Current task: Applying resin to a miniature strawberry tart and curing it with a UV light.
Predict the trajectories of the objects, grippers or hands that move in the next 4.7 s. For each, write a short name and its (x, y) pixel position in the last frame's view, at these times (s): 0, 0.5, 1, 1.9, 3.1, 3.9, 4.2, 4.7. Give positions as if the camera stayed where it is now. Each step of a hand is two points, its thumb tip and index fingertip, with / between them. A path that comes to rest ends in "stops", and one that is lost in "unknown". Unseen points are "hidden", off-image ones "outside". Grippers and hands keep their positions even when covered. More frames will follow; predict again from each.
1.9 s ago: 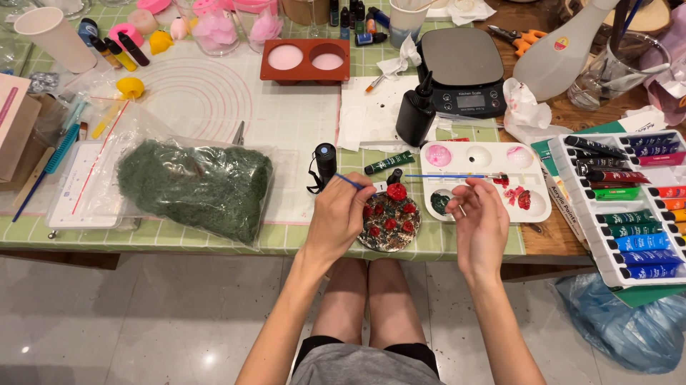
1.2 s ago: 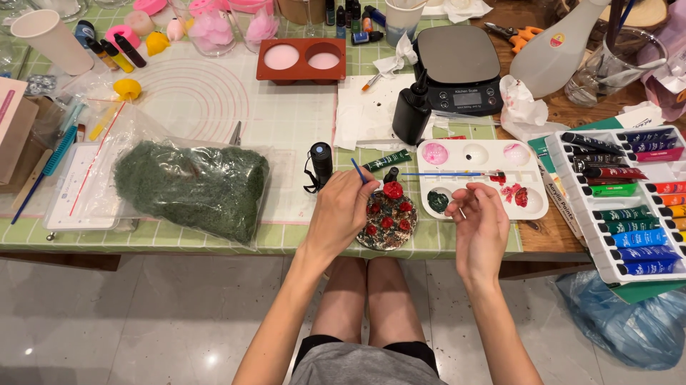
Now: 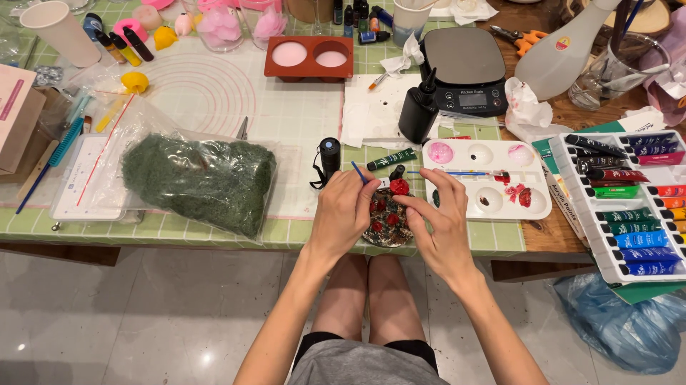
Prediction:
thin blue paintbrush: (366, 181) (366, 180) (364, 180) (363, 186) (372, 190) (369, 189) (334, 202) (343, 195)
left hand: (375, 182)/(370, 182) (375, 181)/(372, 181) (375, 181)/(372, 180) (375, 185)/(371, 187) (384, 191)/(380, 193) (380, 186)/(375, 189) (349, 197)/(349, 200) (355, 191)/(355, 195)
right hand: (411, 211)/(398, 199) (415, 211)/(403, 200) (415, 212)/(403, 202) (415, 210)/(402, 199) (408, 211)/(397, 200) (409, 210)/(397, 199) (450, 203)/(448, 183) (440, 153)/(464, 122)

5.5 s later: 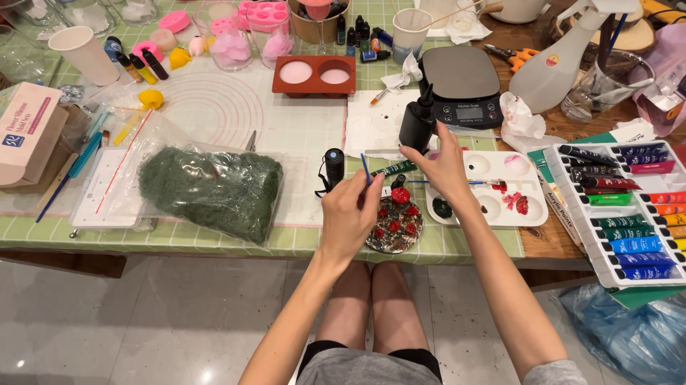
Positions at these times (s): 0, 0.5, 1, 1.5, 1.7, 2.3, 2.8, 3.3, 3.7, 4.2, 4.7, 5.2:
thin blue paintbrush: (368, 178) (346, 181) (325, 203) (325, 210) (331, 232) (335, 241) (324, 230) (345, 237) (347, 236) (364, 185) (387, 173) (356, 167)
black resin squeeze bottle: (418, 123) (415, 126) (469, 122) (513, 184) (507, 193) (491, 205) (495, 208) (497, 208) (494, 209) (489, 207) stops
left hand: (379, 177)/(370, 188) (356, 175)/(354, 182) (335, 196)/(341, 203) (334, 204)/(338, 209) (341, 225)/(345, 228) (347, 230)/(347, 234) (337, 222)/(340, 227) (360, 227)/(356, 232) (361, 226)/(356, 231) (371, 188)/(369, 186) (385, 184)/(383, 178) (366, 174)/(362, 175)
right hand: (402, 150)/(428, 117) (412, 136)/(420, 127) (471, 129)/(473, 113) (513, 189)/(507, 171) (504, 201)/(507, 176) (500, 215)/(496, 200) (502, 219)/(497, 203) (503, 221)/(496, 207) (500, 221)/(493, 206) (497, 219)/(490, 207) stops

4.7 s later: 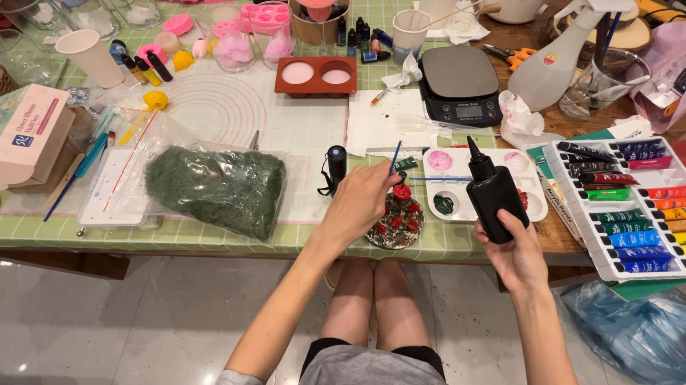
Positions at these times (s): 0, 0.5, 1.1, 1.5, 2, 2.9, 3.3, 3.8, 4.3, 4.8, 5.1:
thin blue paintbrush: (392, 167) (362, 161) (344, 179) (336, 196) (328, 219) (329, 217) (353, 218) (378, 216) (393, 219) (418, 214) (414, 205)
black resin squeeze bottle: (495, 199) (492, 199) (493, 197) (503, 199) (499, 203) (461, 191) (472, 193) (495, 209) stops
left hand: (391, 178)/(389, 172) (372, 168)/(368, 169) (352, 179)/(354, 180) (349, 194)/(350, 198) (343, 214)/(349, 220) (345, 212)/(349, 217) (370, 216)/(372, 217) (392, 212)/(388, 213) (399, 218)/(395, 219) (417, 220)/(417, 211) (411, 212)/(411, 206)
right hand: (501, 213)/(495, 199) (498, 213)/(492, 200) (506, 211)/(496, 202) (520, 208)/(498, 208) (505, 205)/(508, 192) (455, 194)/(457, 197) (474, 193)/(473, 193) (504, 209)/(496, 205) stops

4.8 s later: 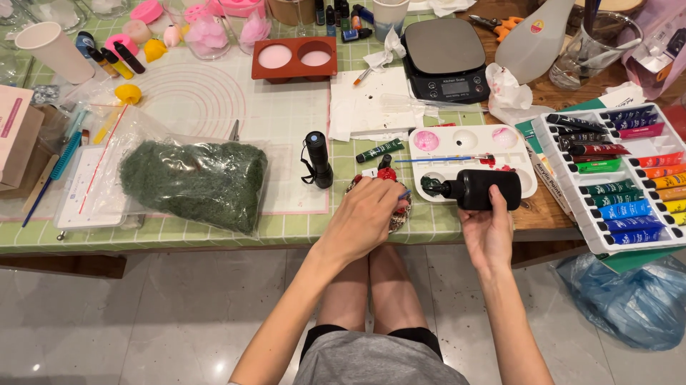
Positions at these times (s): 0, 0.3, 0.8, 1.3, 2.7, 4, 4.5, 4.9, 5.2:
thin blue paintbrush: (402, 198) (397, 188) (360, 168) (359, 174) (371, 187) (368, 195) (370, 195) (364, 193) (364, 190)
left hand: (401, 204)/(400, 194) (395, 196)/(394, 190) (372, 172)/(371, 173) (370, 175)/(369, 173) (384, 187)/(370, 197) (383, 189)/(369, 202) (385, 194)/(368, 208) (378, 191)/(364, 204) (379, 186)/(368, 194)

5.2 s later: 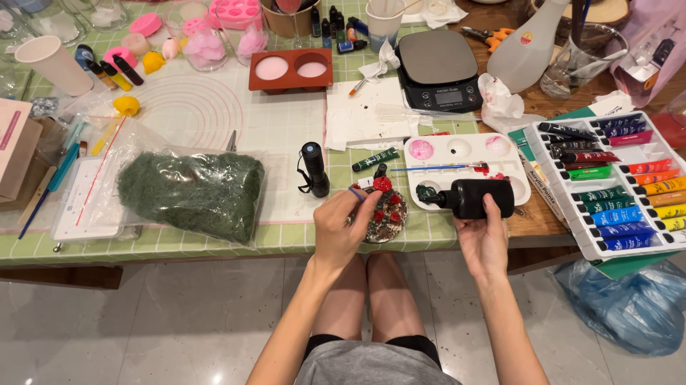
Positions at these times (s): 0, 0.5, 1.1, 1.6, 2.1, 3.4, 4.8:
thin blue paintbrush: (362, 199) (350, 197) (341, 188) (351, 197) (320, 210) (328, 209) (371, 208)
black resin squeeze bottle: (477, 199) (478, 199) (479, 199) (479, 201) (482, 199) (463, 180) (481, 197)
left hand: (377, 195)/(366, 203) (366, 194)/(360, 201) (352, 185)/(356, 189) (369, 197)/(367, 198) (342, 206)/(345, 210) (348, 204)/(348, 207) (389, 205)/(385, 208)
right hand: (490, 198)/(481, 192) (490, 198)/(481, 191) (492, 197)/(483, 190) (491, 199)/(483, 189) (495, 198)/(485, 188) (461, 183)/(463, 177) (493, 195)/(485, 187)

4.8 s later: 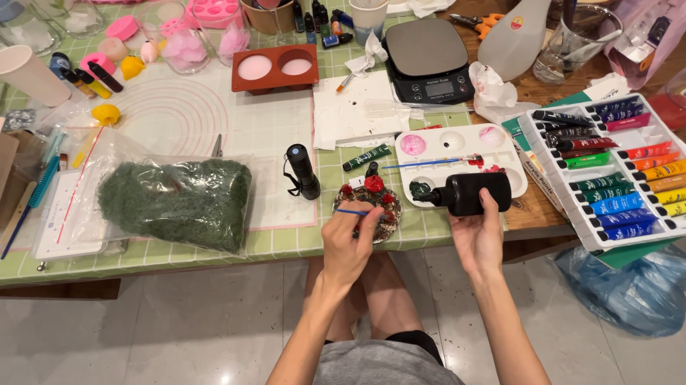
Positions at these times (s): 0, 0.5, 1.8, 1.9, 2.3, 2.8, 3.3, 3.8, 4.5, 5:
thin blue paintbrush: (358, 213) (382, 195) (357, 205) (355, 207) (358, 212) (354, 220) (389, 200) (367, 206) (291, 221) (286, 227)
black resin squeeze bottle: (473, 194) (469, 194) (470, 195) (471, 195) (471, 196) (469, 197) (470, 195) (469, 195) (452, 198) (421, 200)
left hand: (377, 209)/(373, 213) (397, 198)/(384, 203) (375, 202)/(369, 204) (373, 204)/(369, 207) (374, 209)/(370, 211) (374, 214)/(370, 219) (406, 203)/(391, 212) (382, 207)/(378, 210) (307, 213)/(313, 219) (300, 219)/(308, 225)
right hand: (485, 191)/(476, 182) (483, 191)/(474, 181) (482, 193)/(473, 185) (483, 193)/(474, 184) (483, 193)/(474, 184) (481, 195)/(474, 184) (484, 193)/(474, 182) (482, 194)/(473, 184) (460, 197)/(450, 192) (418, 203)/(422, 196)

